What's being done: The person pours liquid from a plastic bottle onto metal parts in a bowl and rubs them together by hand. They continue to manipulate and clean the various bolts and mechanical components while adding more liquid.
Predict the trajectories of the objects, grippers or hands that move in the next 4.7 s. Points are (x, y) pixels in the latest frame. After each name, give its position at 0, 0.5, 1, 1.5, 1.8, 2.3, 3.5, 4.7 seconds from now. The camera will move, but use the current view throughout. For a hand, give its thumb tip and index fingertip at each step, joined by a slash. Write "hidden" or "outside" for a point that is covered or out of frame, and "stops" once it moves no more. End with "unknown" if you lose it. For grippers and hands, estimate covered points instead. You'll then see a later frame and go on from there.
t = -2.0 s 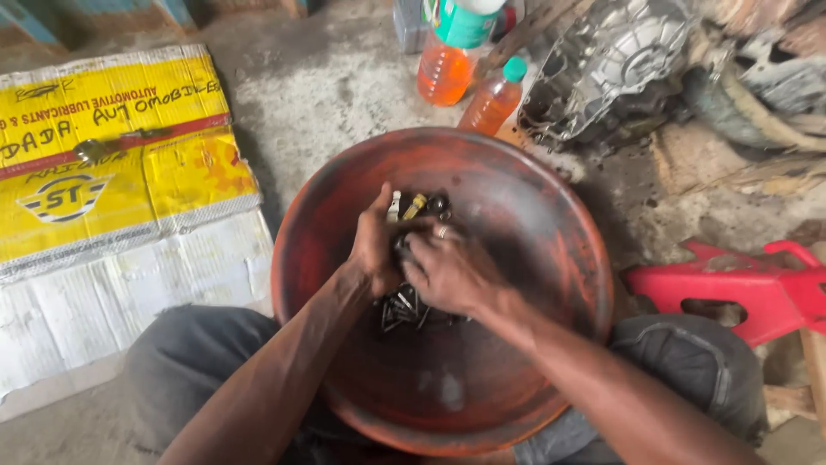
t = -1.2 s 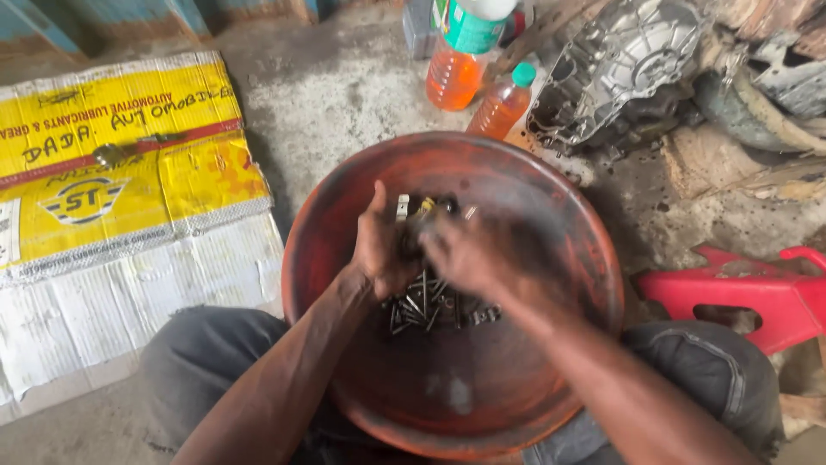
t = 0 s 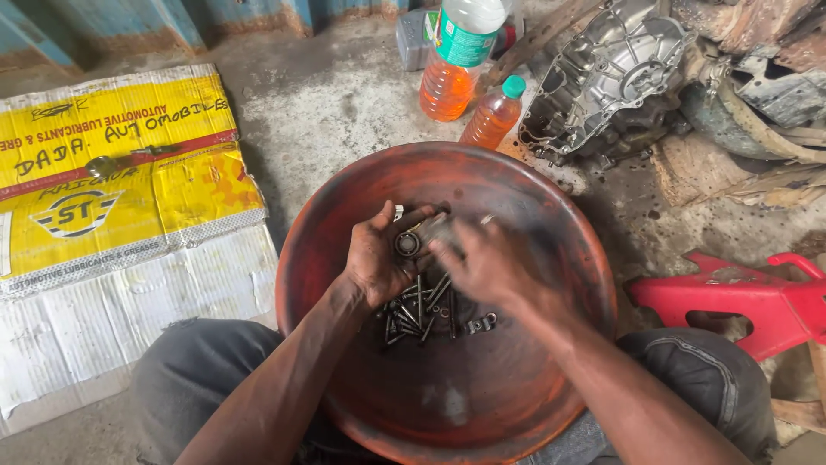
small grey scrubbing brush: (439, 232) (422, 254) (435, 224) (425, 246) (433, 235) (421, 253) (422, 231) (423, 239)
left hand: (384, 199)/(432, 210) (347, 192)/(442, 212) (396, 210)/(428, 210) (393, 210)/(414, 218) (366, 195)/(408, 219) (368, 187)/(420, 209) (357, 187)/(426, 208) (378, 191)/(435, 212)
right hand: (436, 245)/(454, 240) (423, 261)/(433, 249) (434, 238)/(443, 226) (416, 253)/(427, 247) (418, 246)/(423, 236) (406, 258)/(418, 245) (416, 254)/(423, 238) (419, 251)/(426, 239)

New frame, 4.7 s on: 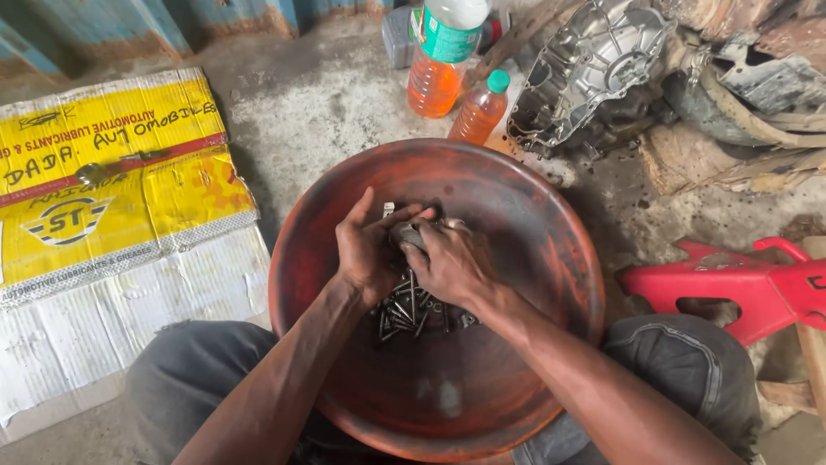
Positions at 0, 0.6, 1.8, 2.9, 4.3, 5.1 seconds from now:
small grey scrubbing brush: (410, 235) (462, 211) hidden (415, 236) (418, 250) (416, 228)
left hand: (364, 189)/(422, 209) (420, 287)/(432, 280) (389, 240)/(375, 245) (391, 267)/(384, 271) (384, 266)/(385, 267) (398, 263)/(391, 267)
right hand: (407, 247)/(414, 235) (450, 220)/(472, 217) (425, 255)/(424, 249) (423, 244)/(431, 239) (427, 254)/(425, 243) (428, 239)/(431, 235)

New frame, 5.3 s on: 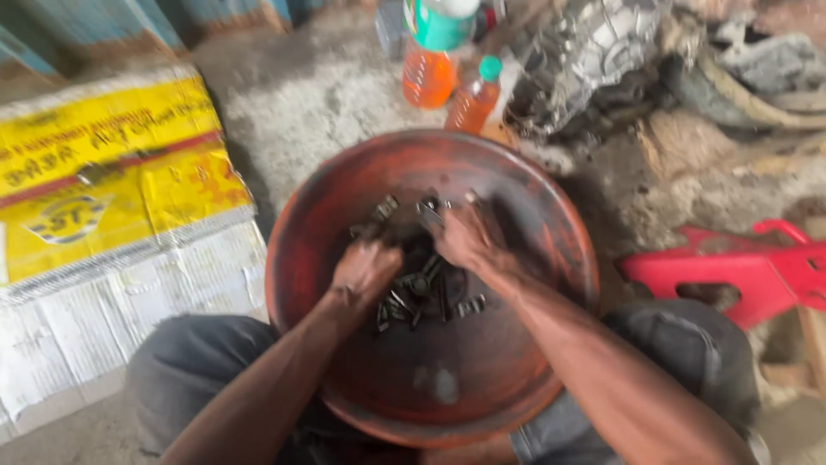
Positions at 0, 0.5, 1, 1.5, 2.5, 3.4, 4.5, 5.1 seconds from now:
small plastic bottle of orange liquid with green cap: (474, 98) (474, 98) (474, 98) (474, 98) (474, 98) (474, 98) (475, 98) (496, 91)
small grey scrubbing brush: (431, 221) (434, 232) (425, 233) (416, 234) (413, 237) (410, 220) (441, 242) (441, 242)
brass cylindrical part: hidden hidden hidden hidden (385, 253) (387, 243) (396, 227) (400, 240)
left hand: (391, 268)/(388, 268) (382, 274)/(385, 267) (392, 263)/(388, 255) (391, 253)/(383, 251) (380, 247)/(380, 241) (380, 242)/(395, 248) (391, 231)/(403, 207) (403, 256)/(413, 229)
right hand: (435, 234)/(434, 234) (435, 239)/(442, 238) (420, 244)/(429, 243) (419, 242)/(433, 241) (421, 247)/(423, 242) (417, 231)/(434, 224) (523, 70)/(458, 98) (493, 121)/(521, 84)

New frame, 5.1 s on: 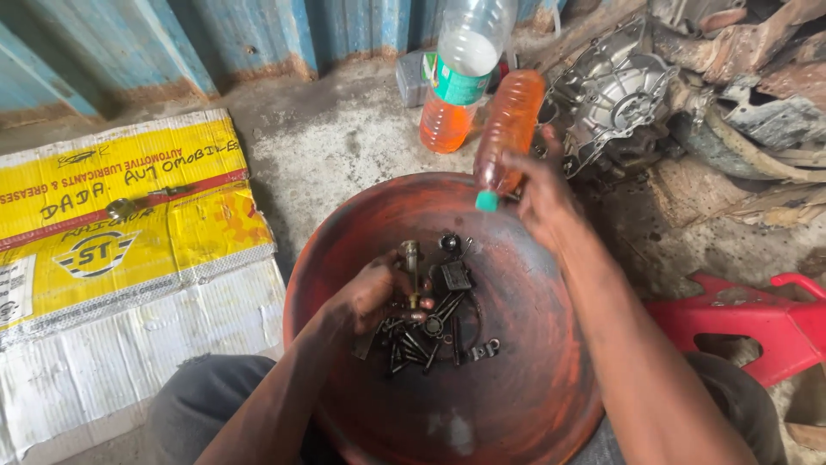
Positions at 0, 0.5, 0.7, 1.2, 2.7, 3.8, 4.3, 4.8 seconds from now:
small plastic bottle of orange liquid with green cap: (508, 134) (524, 184) (547, 183) (544, 190) (534, 196) (545, 196) (527, 216) (551, 192)
left hand: (415, 287)/(424, 260) (424, 280)/(426, 259) (423, 280)/(432, 262) (425, 277)/(434, 270) (433, 280)/(432, 278) (416, 272)/(425, 269) (411, 259)/(423, 268) (398, 246)/(412, 264)
right hand: (503, 157)/(529, 123) (499, 234)/(484, 181) (516, 231)/(507, 182) (515, 229)/(511, 184) (510, 236)/(504, 189) (516, 247)/(501, 201) (509, 255)/(501, 201) (517, 241)/(512, 188)

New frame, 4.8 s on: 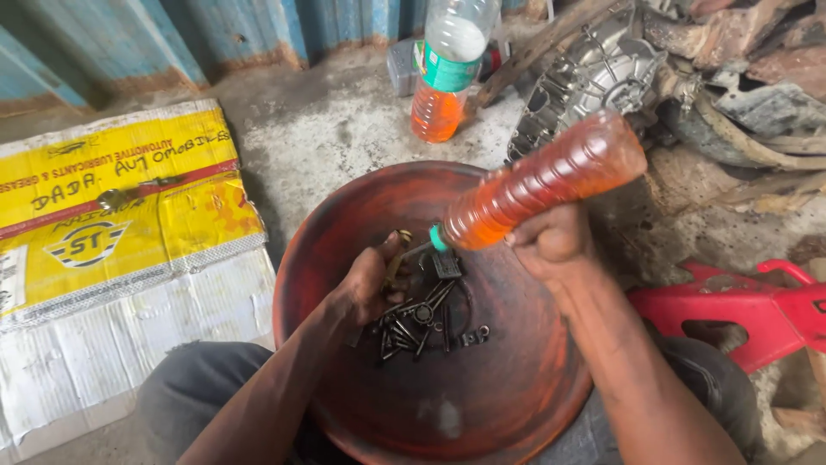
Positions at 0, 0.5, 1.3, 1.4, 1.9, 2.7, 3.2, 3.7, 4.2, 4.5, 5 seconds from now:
small plastic bottle of orange liquid with green cap: (542, 181) (535, 192) (524, 198) (533, 188) (554, 184) (545, 180) (559, 176) (559, 175) (550, 185) (556, 178) (569, 172)
brass cylindrical part: (396, 260) (401, 259) (399, 260) (403, 260) (408, 262) (407, 252) (405, 250) (402, 242) (412, 231) (412, 251) (413, 251)
left hand: (394, 237)/(408, 254) (394, 236)/(411, 256) (392, 235)/(417, 255) (393, 236)/(416, 255) (403, 233)/(420, 253) (422, 256)/(410, 256) (423, 248)/(412, 252) (421, 232)/(416, 264) (423, 224)/(434, 238) (414, 209)/(421, 239) (408, 219)/(421, 241)
right hand: (510, 231)/(506, 178) (511, 239)/(512, 185) (501, 244)/(501, 186) (504, 236)/(507, 179) (524, 223)/(530, 177) (518, 222)/(520, 171) (529, 219)/(535, 166) (526, 217)/(530, 166) (530, 218)/(521, 175) (533, 215)/(526, 170) (542, 215)/(538, 173)

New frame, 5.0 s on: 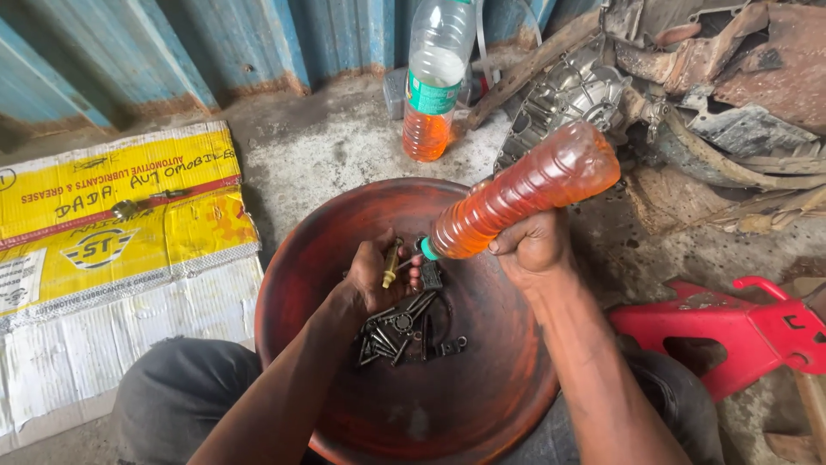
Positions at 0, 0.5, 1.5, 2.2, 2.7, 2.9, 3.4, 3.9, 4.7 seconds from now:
small plastic bottle of orange liquid with green cap: (523, 191) (519, 194) (513, 189) (527, 188) (526, 182) (525, 177) (519, 183) (518, 181) (533, 165)
brass cylindrical part: (391, 265) (389, 264) (384, 258) (393, 255) (378, 253) (380, 254) (403, 243) hidden hidden
left hand: (388, 235)/(398, 255) (389, 235)/(396, 256) (382, 227)/(390, 244) (394, 224)/(406, 252) (349, 228)/(379, 241) (358, 233)/(381, 243) (417, 240)/(408, 257) (429, 294)/(420, 254) (428, 312)/(417, 272)
right hand: (499, 230)/(495, 191) (494, 233)/(489, 191) (489, 231)/(485, 188) (501, 225)/(501, 185) (497, 218)/(497, 182) (500, 215)/(506, 170) (497, 223)/(495, 181) (498, 207)/(505, 165) (509, 202)/(528, 145)

